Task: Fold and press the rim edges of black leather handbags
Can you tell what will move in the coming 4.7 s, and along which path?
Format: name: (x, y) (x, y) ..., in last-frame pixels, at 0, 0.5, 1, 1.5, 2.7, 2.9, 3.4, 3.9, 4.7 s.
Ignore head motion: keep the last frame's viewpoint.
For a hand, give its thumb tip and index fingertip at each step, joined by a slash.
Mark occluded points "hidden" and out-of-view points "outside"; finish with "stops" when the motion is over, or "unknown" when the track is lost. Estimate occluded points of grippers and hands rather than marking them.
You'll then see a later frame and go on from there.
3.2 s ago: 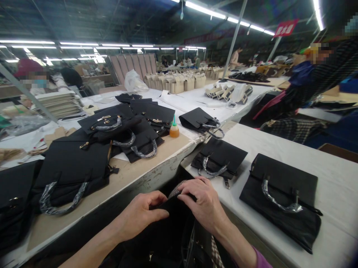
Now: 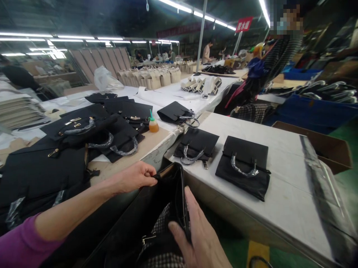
black leather handbag: (152, 220) (181, 219) (185, 209) (192, 209) (190, 207) (190, 207) (192, 213) (194, 212) (189, 215)
left hand: (156, 184)/(151, 186) (143, 173)/(146, 173) (168, 185)/(174, 178) (185, 178)/(179, 179) (185, 178)/(180, 181) (185, 178)/(179, 181) (176, 197)/(171, 196) (204, 192)/(198, 197) (196, 202)/(195, 204)

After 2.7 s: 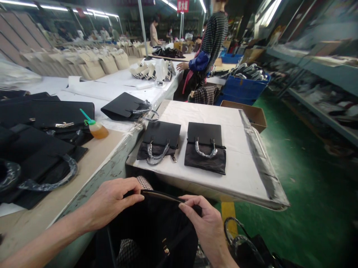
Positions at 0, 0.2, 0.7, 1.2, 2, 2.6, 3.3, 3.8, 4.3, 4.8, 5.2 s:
black leather handbag: (154, 232) (153, 234) (156, 244) (157, 242) (151, 250) (155, 245) (156, 232) (153, 234) (149, 234) (150, 244) (146, 248)
left hand: (143, 195)/(138, 199) (142, 196)/(136, 201) (133, 229)/(126, 230) (168, 204)/(161, 214) (161, 221)/(159, 225) (158, 217)/(151, 222) (155, 195)/(151, 198) (150, 196)/(143, 201) (149, 197)/(142, 203) (151, 203)/(143, 210) (146, 206)/(139, 211)
right hand: (183, 203)/(186, 210) (183, 203)/(186, 211) (181, 230)/(186, 230) (178, 228)/(183, 228) (173, 230)/(178, 229) (179, 220)/(184, 223) (182, 209)/(185, 213) (178, 206)/(185, 206) (177, 205)/(186, 205) (167, 211)/(171, 224) (165, 213)/(167, 221)

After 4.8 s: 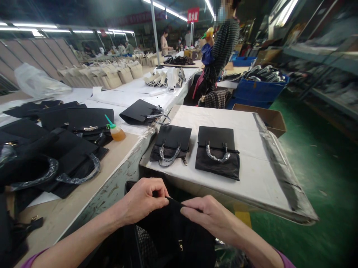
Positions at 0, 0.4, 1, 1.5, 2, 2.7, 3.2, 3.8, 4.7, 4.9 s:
black leather handbag: (168, 237) (164, 240) (164, 246) (143, 229) (152, 224) (153, 217) (154, 213) (155, 216) (158, 215) (158, 216)
left hand: (167, 199)/(160, 205) (162, 202)/(156, 206) (162, 202)/(156, 206) (137, 203)/(138, 183) (128, 201)/(137, 192) (136, 191)/(133, 185) (137, 184)/(137, 186) (137, 188)/(138, 187) (142, 187)/(139, 190) (142, 186)/(139, 189)
right hand: (182, 208)/(186, 221) (180, 210)/(182, 219) (177, 218)/(169, 202) (165, 201)/(155, 198) (167, 192)/(158, 192) (166, 191)/(157, 192) (166, 188)/(158, 188) (167, 189)/(159, 189) (170, 189)/(162, 188) (170, 189)/(163, 188)

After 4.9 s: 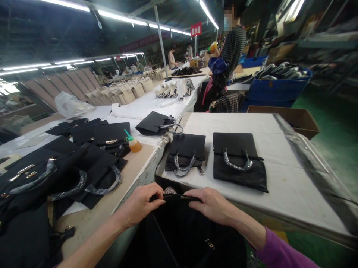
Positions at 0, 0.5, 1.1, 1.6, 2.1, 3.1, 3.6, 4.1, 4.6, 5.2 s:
black leather handbag: (182, 234) (181, 232) (179, 233) (181, 233) (181, 235) (184, 233) (183, 233) (183, 234) (187, 236) (191, 243)
left hand: (162, 200)/(160, 203) (163, 198)/(162, 203) (163, 199)/(161, 204) (166, 197)/(163, 203) (166, 197)/(166, 202) (169, 195)/(169, 199) (174, 199)/(177, 196) (173, 198)/(175, 202) (172, 200)/(173, 204) (172, 209)/(172, 210)
right hand: (191, 204)/(183, 202) (183, 201)/(178, 195) (183, 199)/(183, 199) (184, 196)/(186, 198) (186, 197)/(188, 199) (187, 193)/(189, 196) (184, 195)/(186, 197) (183, 200)/(182, 194) (195, 207)/(201, 218) (188, 210)/(198, 219)

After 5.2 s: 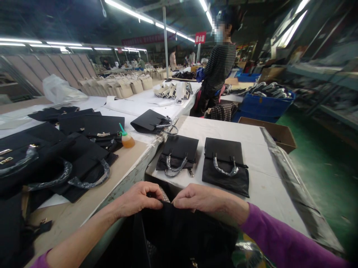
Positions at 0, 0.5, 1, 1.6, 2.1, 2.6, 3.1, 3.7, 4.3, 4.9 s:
black leather handbag: (176, 238) (177, 247) (181, 247) (164, 228) (164, 224) (166, 232) (167, 239) stops
left hand: (161, 205)/(161, 206) (161, 208)/(163, 210) (167, 207)/(166, 209) (146, 203)/(147, 196) (148, 195)/(149, 193) (148, 199)/(150, 195) (148, 202)/(149, 198) (148, 200)/(147, 203) (145, 204)/(147, 209) (149, 199)/(147, 203)
right hand: (177, 207)/(185, 215) (175, 213)/(180, 220) (189, 228)/(177, 222) (161, 202)/(153, 202) (160, 198)/(156, 192) (160, 195)/(158, 193) (160, 197)/(158, 199) (161, 198)/(160, 197) (162, 200)/(161, 200) (160, 197)/(158, 197)

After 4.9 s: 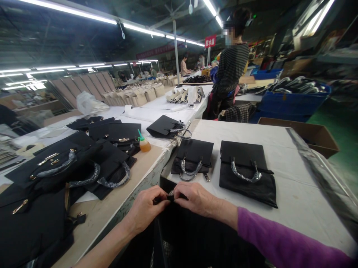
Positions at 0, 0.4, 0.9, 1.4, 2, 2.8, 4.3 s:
left hand: (168, 200)/(166, 205) (168, 199)/(165, 203) (168, 198)/(165, 202) (169, 198)/(170, 200) (167, 199)/(172, 198) (171, 204)/(170, 207) (162, 196)/(161, 203)
right hand: (178, 200)/(176, 200) (178, 199)/(177, 199) (177, 200)/(175, 196) (176, 199)/(177, 204) (181, 200)/(183, 207) (183, 205)/(181, 208) (177, 202)/(177, 207)

